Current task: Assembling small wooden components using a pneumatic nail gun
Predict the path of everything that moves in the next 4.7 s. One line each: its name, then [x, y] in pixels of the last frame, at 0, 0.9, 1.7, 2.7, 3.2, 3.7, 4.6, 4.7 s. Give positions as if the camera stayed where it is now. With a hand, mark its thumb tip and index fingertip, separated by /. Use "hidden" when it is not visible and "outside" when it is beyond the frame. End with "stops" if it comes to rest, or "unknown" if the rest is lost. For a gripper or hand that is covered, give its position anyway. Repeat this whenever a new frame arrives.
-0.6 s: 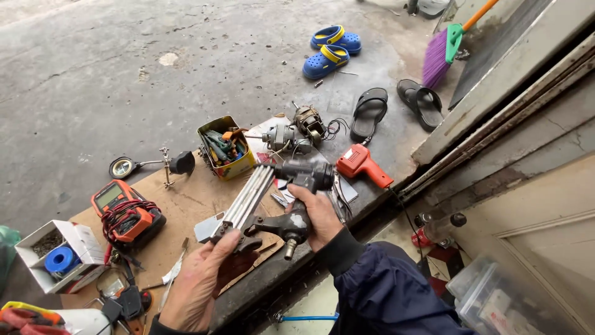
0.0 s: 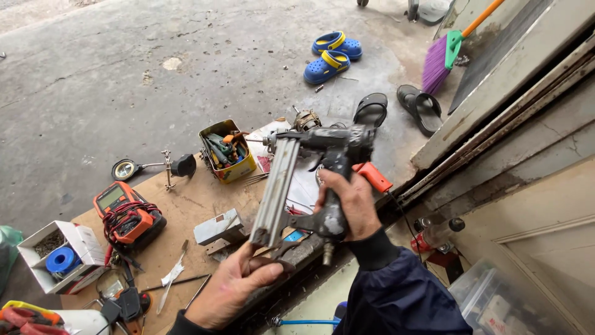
black pneumatic nail gun: [318, 181] [362, 152] [160, 216] outside outside outside outside outside
left hand: [279, 266]/[277, 243] [265, 245]/[264, 211] outside/[146, 306] outside outside [5, 259]/[5, 258] outside outside/[30, 218]
right hand: [322, 171]/[326, 181] [357, 149]/[370, 172] [144, 228]/[150, 257] [218, 238]/[218, 229] [223, 227]/[222, 211] [222, 227]/[220, 208] [205, 195]/[198, 205] [202, 201]/[194, 207]

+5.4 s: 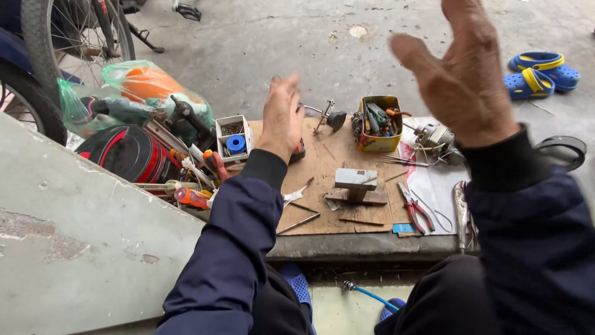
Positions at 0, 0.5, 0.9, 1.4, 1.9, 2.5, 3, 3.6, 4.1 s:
wooden assembly with grey top block: [356, 189] [356, 189] [356, 189] [367, 184] [349, 125] [318, 96] [307, 95] [301, 89] [287, 84]
crumpled white paper scrap: [332, 205] [332, 205] [332, 205] [332, 205] [332, 205] [336, 203] [368, 200] [390, 192] [368, 219]
left hand: [295, 80]/[277, 75] [287, 78]/[286, 67] [325, 161]/[320, 136] [353, 186]/[356, 171] [336, 123]/[323, 109] [300, 98]/[283, 89] [287, 95]/[271, 88] [279, 90]/[261, 85] [265, 86]/[249, 83]
right hand: [394, 42]/outside [427, 132]/[428, 139] [413, 213]/[422, 209] [408, 218]/[417, 212] [395, 209]/[399, 199] [347, 197]/[352, 191] [375, 194]/[374, 188] [391, 191]/[389, 184] [366, 221]/[363, 215]

